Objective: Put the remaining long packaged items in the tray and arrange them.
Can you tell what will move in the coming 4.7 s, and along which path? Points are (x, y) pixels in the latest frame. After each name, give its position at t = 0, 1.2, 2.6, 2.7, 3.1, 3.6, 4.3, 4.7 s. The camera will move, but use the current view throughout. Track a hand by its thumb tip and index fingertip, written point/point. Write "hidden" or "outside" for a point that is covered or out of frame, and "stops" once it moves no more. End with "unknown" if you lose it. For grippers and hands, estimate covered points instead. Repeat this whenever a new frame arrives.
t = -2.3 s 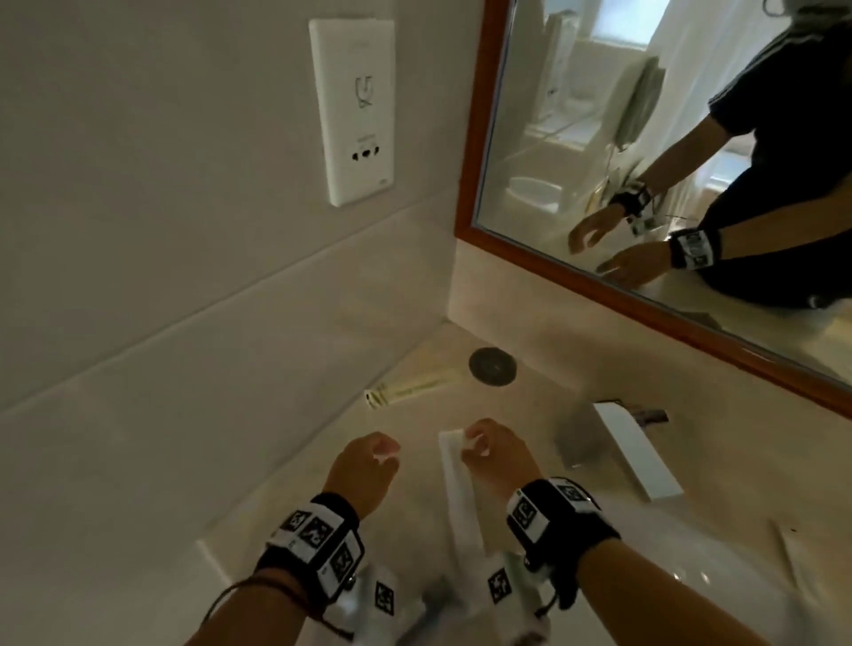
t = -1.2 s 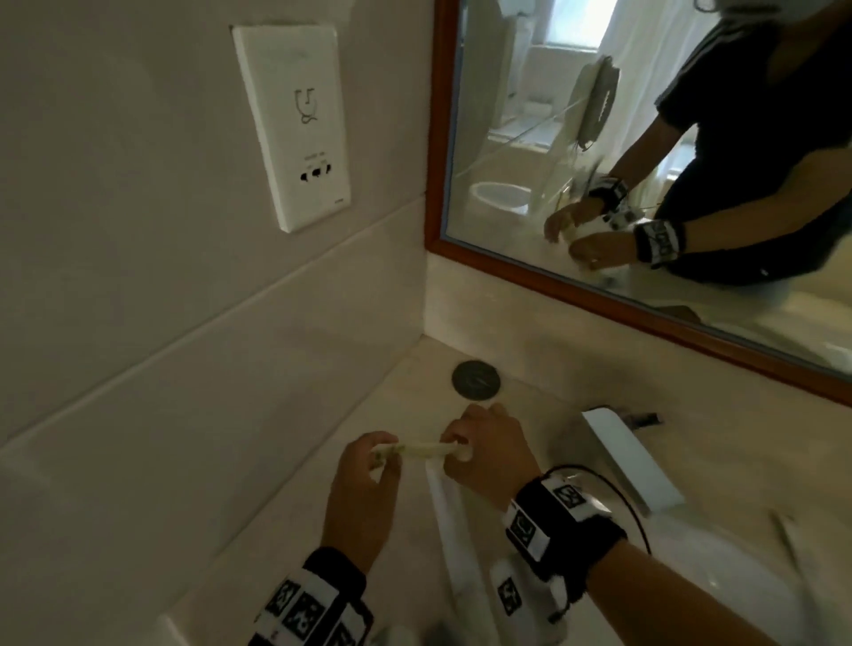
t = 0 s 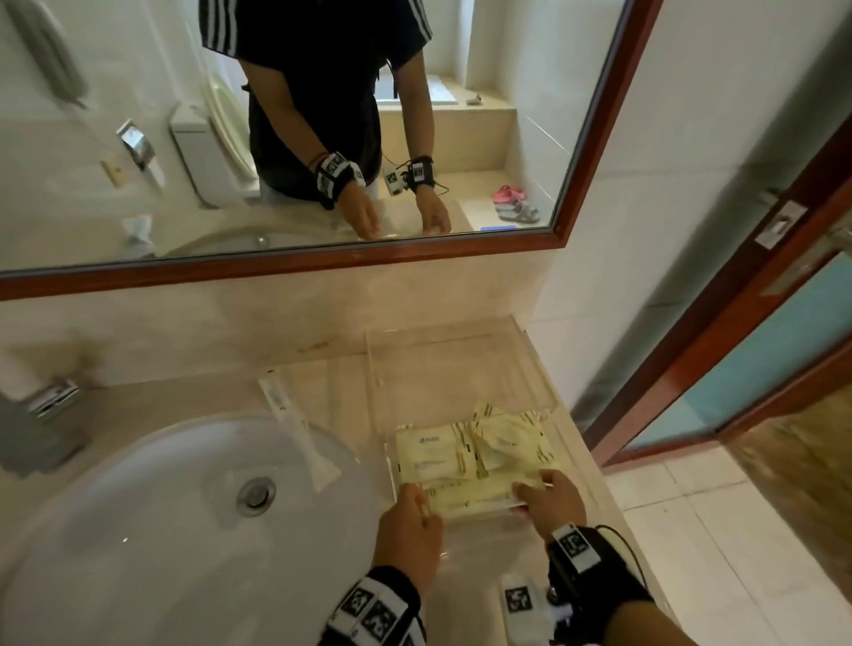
long white packet with small print: (298, 429) (298, 429) (502, 527) (498, 525) (486, 532) (490, 543) stops
left hand: (429, 507)/(430, 499) (151, 579)/(152, 574) (445, 531)/(451, 522) (444, 538)/(450, 526) (436, 561)/(444, 534) (84, 632)/(106, 607) outside outside
right hand: (515, 487)/(528, 477) (276, 464)/(308, 423) (560, 511)/(547, 498) (556, 511)/(543, 498) (520, 519)/(514, 496) (146, 602)/(146, 593) outside outside

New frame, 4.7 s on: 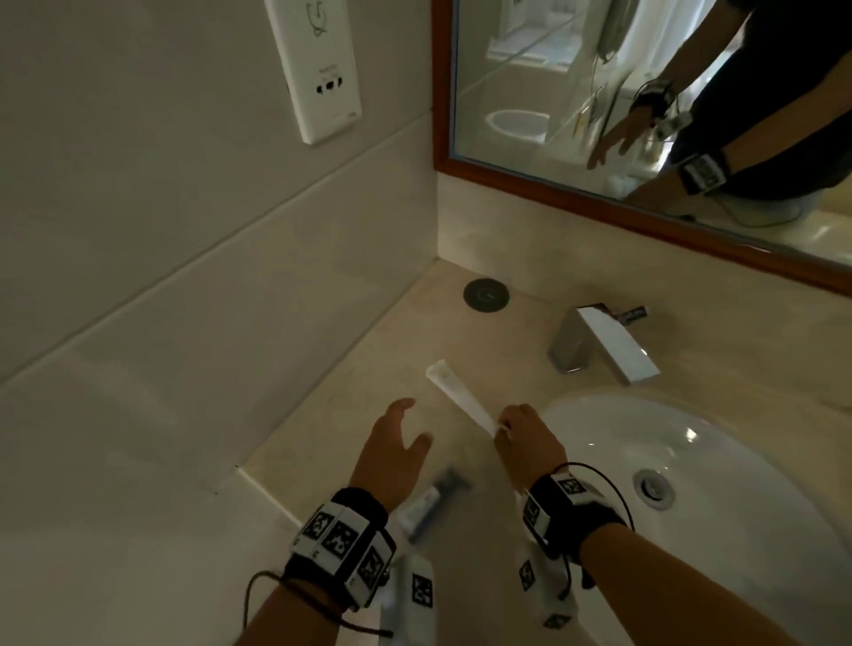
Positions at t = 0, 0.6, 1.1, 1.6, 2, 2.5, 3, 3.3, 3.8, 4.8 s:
long white translucent packet: (469, 401) outside outside outside outside stops
left hand: (429, 430)/(417, 397) (756, 503)/(770, 516) outside outside outside outside outside outside outside (430, 519)/(422, 483)
right hand: (502, 426)/(500, 430) outside outside outside outside outside outside outside outside (484, 485)/(478, 455)

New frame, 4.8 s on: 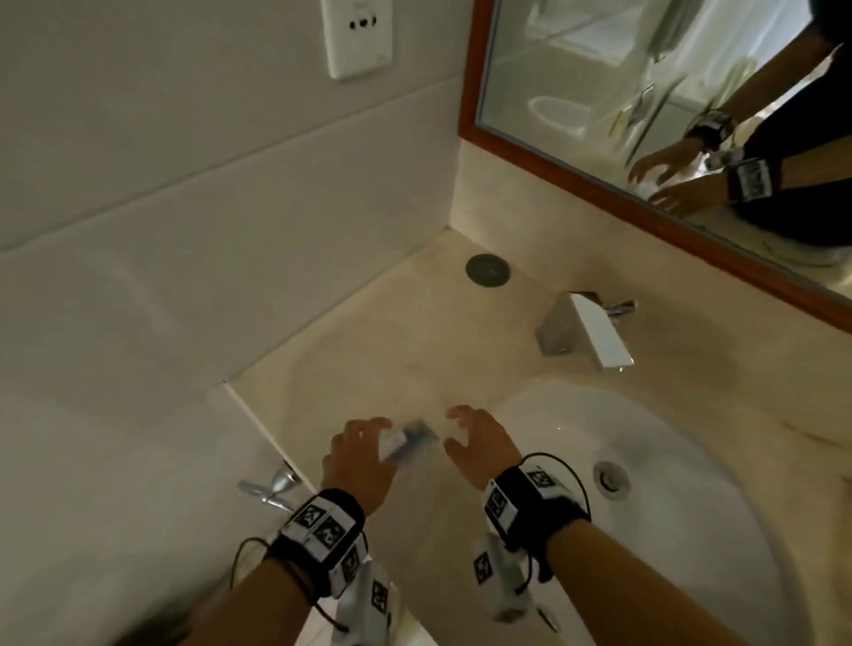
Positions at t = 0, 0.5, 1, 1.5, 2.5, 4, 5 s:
dark razor in clear wrapper: (406, 442) (477, 450) outside outside outside outside outside
left hand: (392, 457)/(391, 425) (447, 457)/(446, 458) outside outside outside outside outside
right hand: (448, 437)/(448, 411) (484, 457)/(492, 443) outside outside outside outside outside

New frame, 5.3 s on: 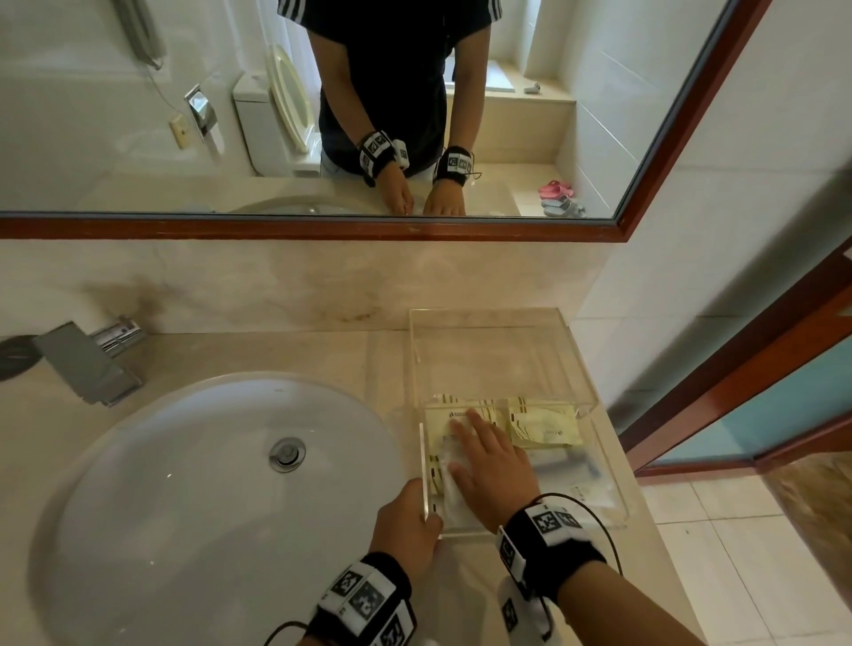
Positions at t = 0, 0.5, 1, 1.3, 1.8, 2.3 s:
clear acrylic tray: (522, 466) (512, 465) (510, 461) (508, 455) (495, 401) (493, 377)
left hand: (430, 509)/(434, 483) (429, 493)/(432, 480) (430, 498)/(430, 484) (428, 490)/(427, 477) (422, 446)/(413, 432) (420, 417)/(398, 395)
right hand: (450, 457)/(455, 411) (603, 501)/(631, 482) (607, 488)/(602, 482) (609, 473)/(604, 465) (584, 457)/(589, 451) (566, 431)/(565, 426)

